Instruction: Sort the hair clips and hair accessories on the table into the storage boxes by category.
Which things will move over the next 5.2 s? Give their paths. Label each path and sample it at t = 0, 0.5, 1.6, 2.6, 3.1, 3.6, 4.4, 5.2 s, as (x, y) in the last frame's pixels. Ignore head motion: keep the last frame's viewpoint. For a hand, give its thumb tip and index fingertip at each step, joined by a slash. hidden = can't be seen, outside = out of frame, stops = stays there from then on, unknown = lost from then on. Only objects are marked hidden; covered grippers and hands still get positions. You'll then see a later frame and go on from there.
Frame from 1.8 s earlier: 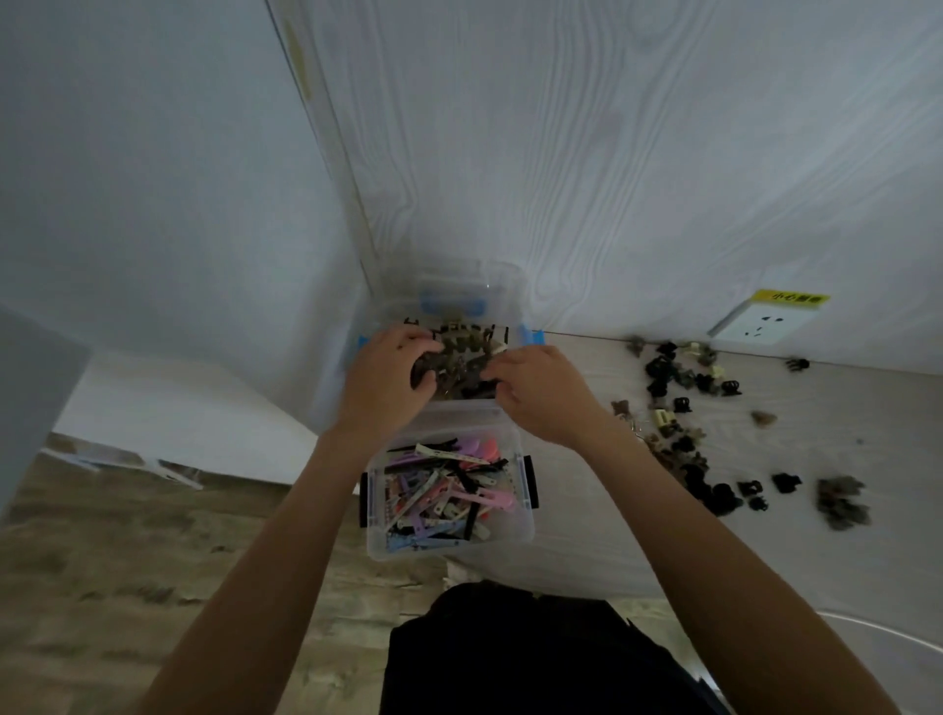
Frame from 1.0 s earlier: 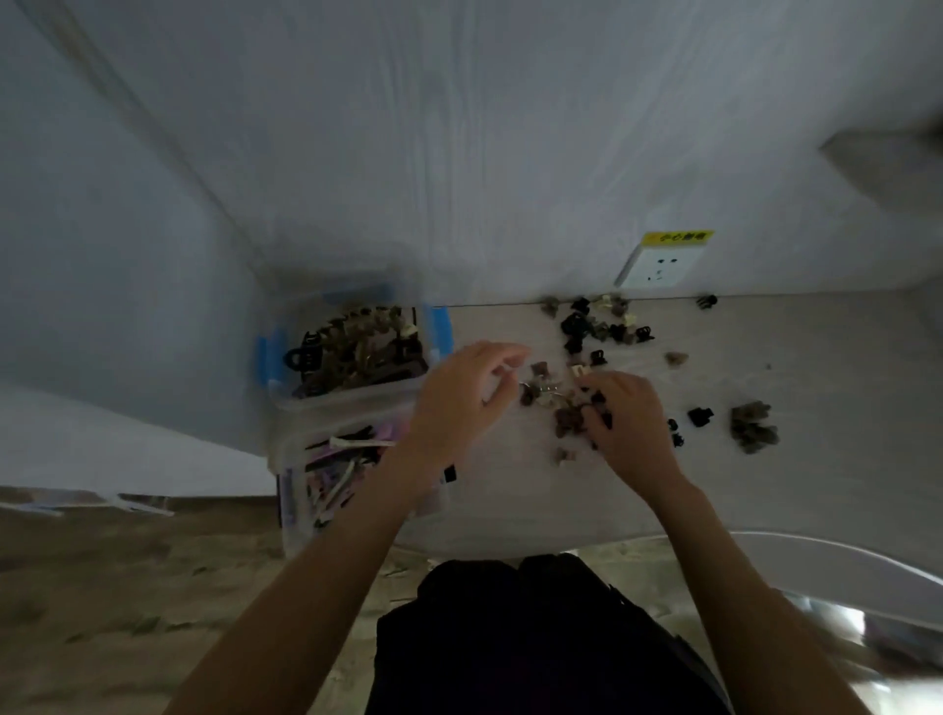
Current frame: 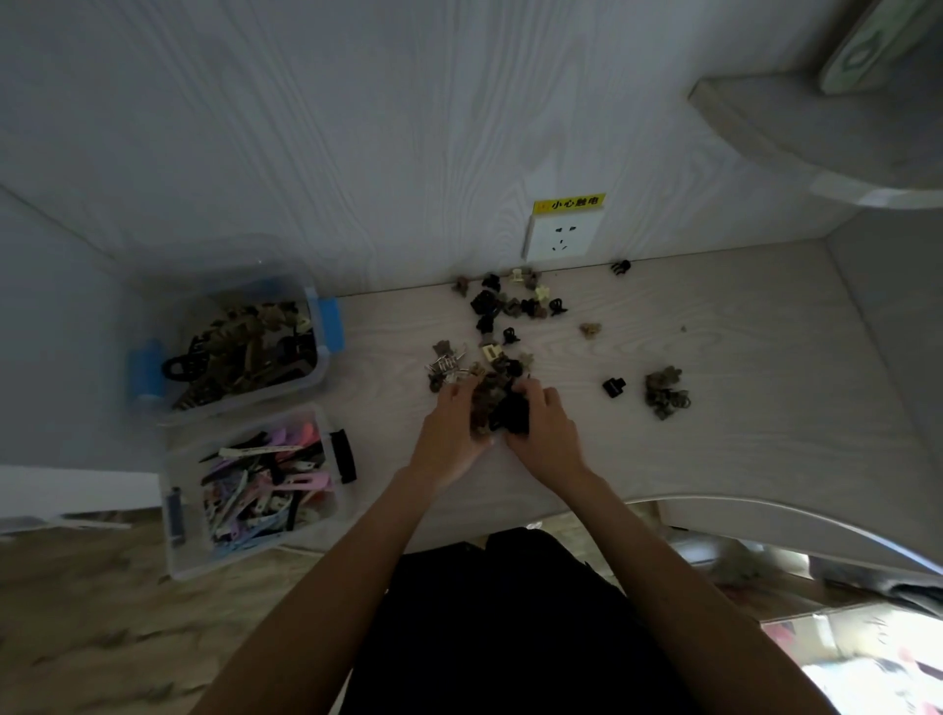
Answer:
bunch of black and brown claw clips: (500, 407) (479, 394) (183, 346) (196, 342) stops
bunch of small brown claw clips: (666, 392) (666, 392) (666, 392) (662, 389) (543, 398) (517, 406) (509, 404) (293, 331)
silver metal hair clip: (451, 364) (451, 364) (451, 364) (466, 369) (490, 390) (486, 380) stops
left hand: (496, 433)/(481, 378) (463, 405)/(465, 375) (160, 359)/(144, 323) (484, 385)/(448, 340) (514, 424)/(481, 372) (502, 436)/(491, 403) (507, 420)/(504, 389) (298, 344)/(290, 312)
right hand: (506, 428)/(513, 389) (474, 403)/(475, 379) (186, 344)/(160, 302) (647, 417)/(672, 365) (527, 430)/(552, 370) (511, 429)/(525, 382) (505, 421)/(512, 393) (309, 348)/(297, 323)

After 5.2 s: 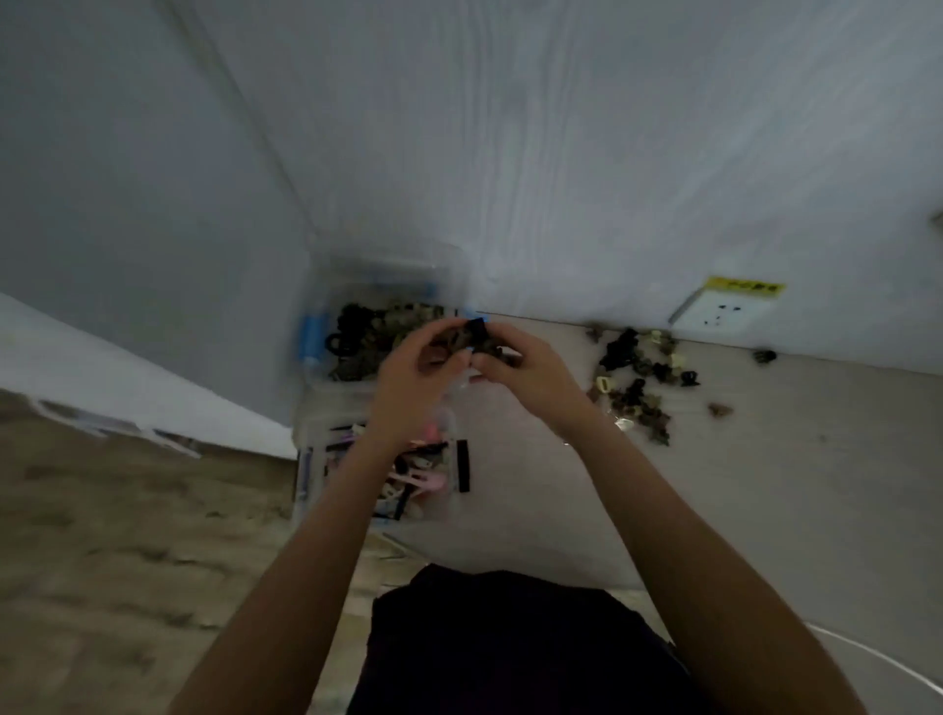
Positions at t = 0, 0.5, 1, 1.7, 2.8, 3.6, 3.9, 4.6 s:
bunch of small brown claw clips: (469, 341) (391, 335) (402, 341) hidden hidden hidden hidden hidden
handful of cream and black mini clips: (614, 389) (614, 389) (614, 389) (614, 395) (607, 385) (610, 385) (588, 383) (378, 347)
handful of brown mini clips: (651, 417) (651, 417) (653, 416) (657, 414) (640, 392) (648, 392) (655, 403) (432, 320)
left hand: (463, 352)/(465, 322) (368, 367)/(362, 332) (505, 383)/(516, 365) (608, 413)/(608, 374) (614, 398)/(613, 371) (622, 393)/(622, 376) (600, 394)/(601, 381) (396, 356)/(390, 325)
right hand: (472, 359)/(466, 332) (438, 327)/(417, 310) (597, 396)/(585, 376) (642, 434)/(669, 386) (622, 410)/(634, 369) (629, 402)/(632, 382) (636, 409)/(638, 396) (427, 330)/(423, 309)

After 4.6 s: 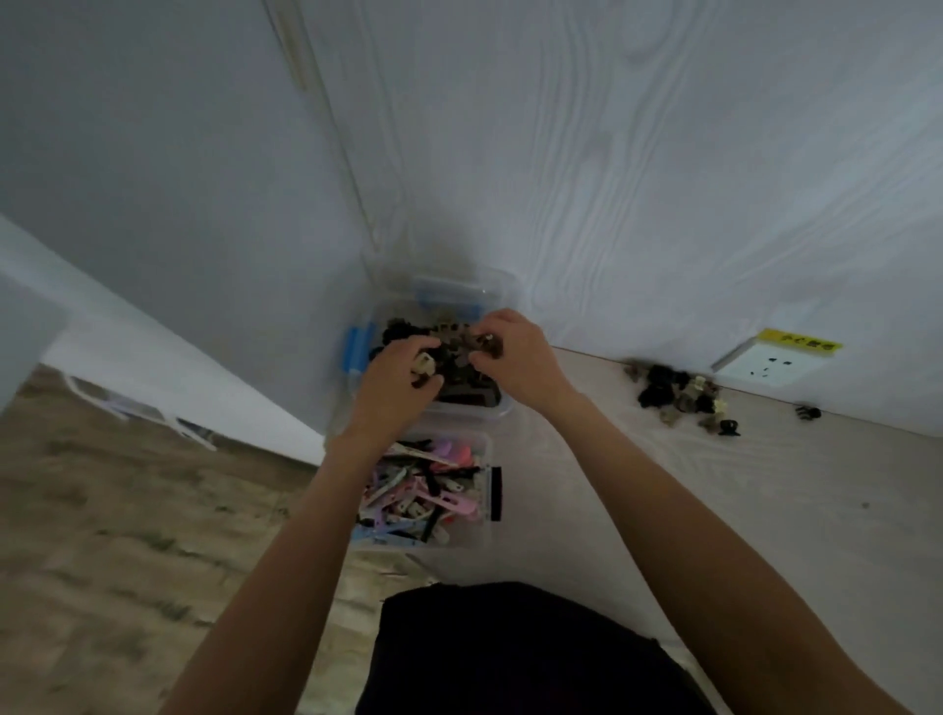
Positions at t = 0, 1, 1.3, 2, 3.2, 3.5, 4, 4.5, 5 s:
handful of cream and black mini clips: (423, 366) (492, 365) hidden hidden hidden hidden hidden hidden hidden
bunch of black and olive mini clips: (679, 395) (679, 395) (680, 399) (656, 438) (636, 435) (647, 439) (643, 444) (627, 435) (638, 437)
black claw clip: hidden hidden hidden (662, 420) (641, 397) stops
left hand: (441, 377)/(437, 345) (630, 394)/(638, 365) (667, 416)/(658, 363) (646, 449)/(659, 409) (635, 451)/(634, 418) (650, 457)/(642, 430) (648, 450)/(646, 426) (630, 441)/(638, 424) (633, 454)/(637, 429)
right hand: (475, 355)/(472, 333) (688, 433)/(686, 411) (783, 447)/(805, 414) (673, 472)/(683, 434) (651, 447)/(653, 421) (668, 451)/(667, 425) (652, 465)/(654, 429) (641, 445)/(647, 424) (649, 443)/(653, 430)

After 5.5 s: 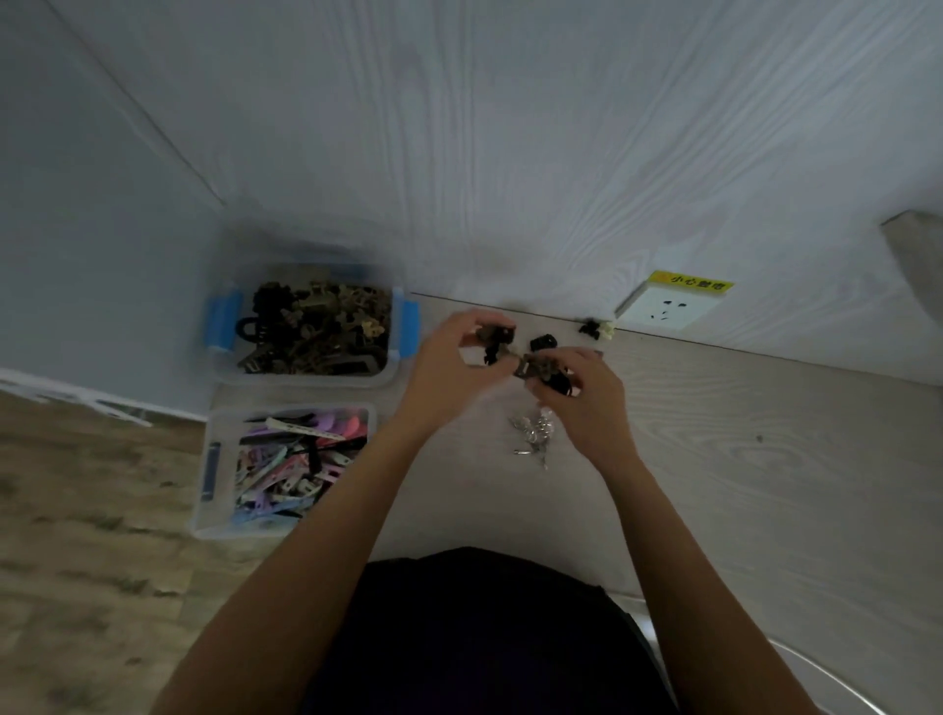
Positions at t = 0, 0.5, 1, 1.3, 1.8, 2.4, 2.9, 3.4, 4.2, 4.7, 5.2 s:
bunch of black and olive mini clips: (520, 361) (308, 329) (282, 308) (283, 299) (283, 299) hidden hidden hidden hidden hidden hidden
black claw clip: (542, 343) (542, 343) (542, 343) (542, 343) (547, 350) (505, 356) (275, 341) hidden hidden hidden hidden
few black, cream and brown mini clips: (595, 330) (595, 330) (595, 330) (595, 330) (592, 336) (575, 382) (372, 307) hidden hidden hidden hidden
silver metal hair clip: (533, 435) (533, 435) (533, 435) (533, 435) (533, 435) (533, 435) (533, 435) (533, 435) (533, 435) (524, 433) (337, 292)
left hand: (512, 360)/(511, 325) (266, 362)/(263, 320) (244, 336)/(245, 306) (298, 317)/(312, 300) (543, 373)/(552, 324) (528, 365)/(528, 346) (283, 348)/(276, 316) (282, 319)/(287, 266) (285, 345)/(296, 310) (380, 379)/(390, 362) (333, 329)/(321, 278)
right hand: (530, 382)/(531, 356) (318, 330)/(315, 300) (286, 304)/(250, 280) (365, 324)/(348, 304) (590, 379)/(597, 321) (570, 399)/(566, 375) (358, 328)/(351, 296) (336, 335)/(322, 288) (361, 334)/(367, 320) (518, 445)/(522, 419) (336, 276)/(345, 268)

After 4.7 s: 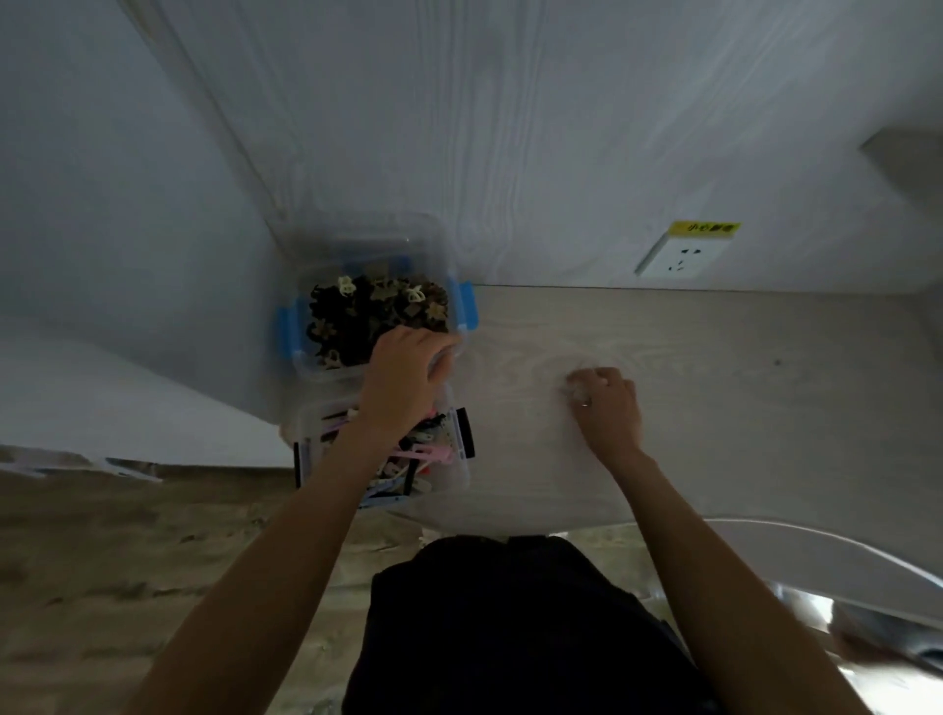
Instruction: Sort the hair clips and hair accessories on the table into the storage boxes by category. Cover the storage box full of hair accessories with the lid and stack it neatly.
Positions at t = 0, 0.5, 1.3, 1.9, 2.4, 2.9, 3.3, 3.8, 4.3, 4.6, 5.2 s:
clear storage box with blue latches: (377, 320) (377, 320) (377, 320) (377, 320) (374, 328) (374, 334) (379, 340) (416, 329) (437, 324) (434, 314) (438, 310)
clear lid with blue handle: (370, 251) (370, 251) (370, 251) (370, 251) (366, 229) (375, 305) (380, 322) (416, 310) (436, 308) (432, 298) (435, 293)
silver metal hair clip: (578, 391) (425, 268) (407, 292) (407, 292) (407, 292) hidden hidden hidden hidden hidden hidden
left hand: (452, 353)/(456, 338) (402, 315)/(383, 271) (401, 323)/(381, 277) (358, 316)/(342, 280) (327, 293)/(312, 262) (307, 326)/(287, 296) (306, 348)/(289, 315) (356, 338)/(333, 309) (375, 337)/(356, 303) (371, 323)/(358, 293) (367, 308)/(351, 286)
right hand: (574, 402)/(572, 380) (420, 255)/(424, 249) (415, 317)/(424, 269) (432, 240)/(419, 206) (431, 229)/(429, 225) (420, 371)/(418, 346) (447, 337)/(448, 303) (474, 307)/(473, 278) (499, 315)/(511, 274) (497, 312)/(511, 270) (500, 309)/(522, 291)

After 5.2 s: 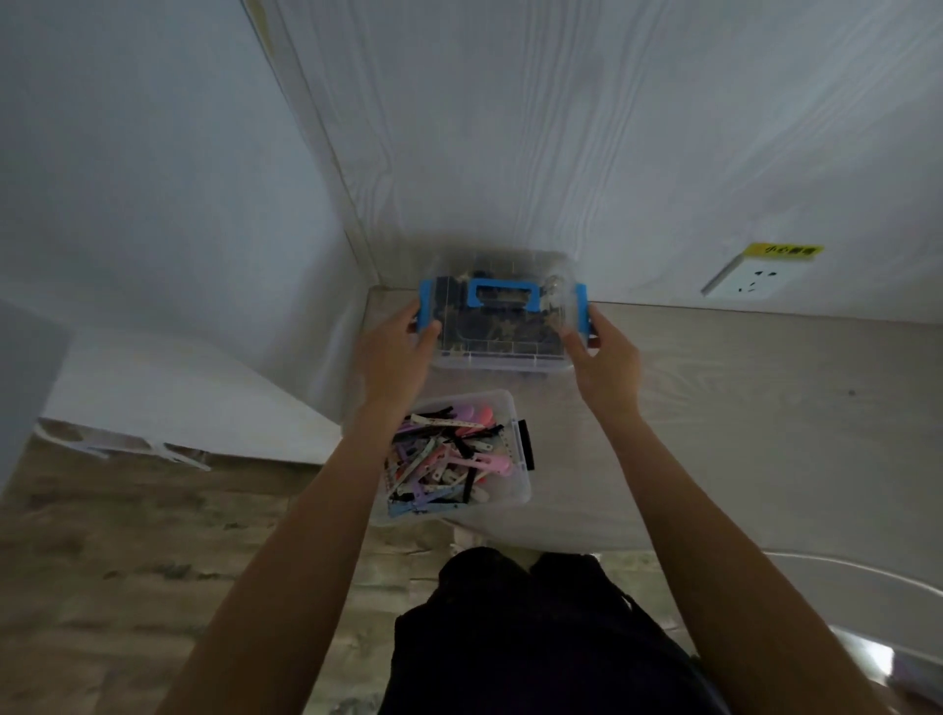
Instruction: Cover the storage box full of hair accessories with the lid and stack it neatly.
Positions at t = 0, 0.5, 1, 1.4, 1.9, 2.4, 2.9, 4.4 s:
clear storage box with blue latches: (502, 321) (514, 345) stops
clear lid with blue handle: (502, 305) (516, 329) stops
clear storage box with black latches: (449, 456) (445, 459) (393, 464) (430, 462) (469, 452) (517, 469) (529, 472) (517, 310)
clear lid with white sticker: hidden hidden (491, 502) (566, 466) (637, 460) (530, 461) (529, 460) (518, 285)
left hand: (437, 316)/(421, 294) (395, 435)/(365, 415) (313, 492)/(314, 472) (356, 468)/(362, 450) (397, 448)/(398, 446) (447, 440)/(446, 436) (471, 463)/(447, 432) (469, 327)/(433, 274)
right hand: (566, 323)/(587, 307) (501, 458)/(523, 409) (509, 488)/(488, 456) (591, 516)/(613, 473) (611, 497)/(646, 417) (550, 526)/(541, 418) (579, 454)/(600, 399) (596, 316)/(592, 284)

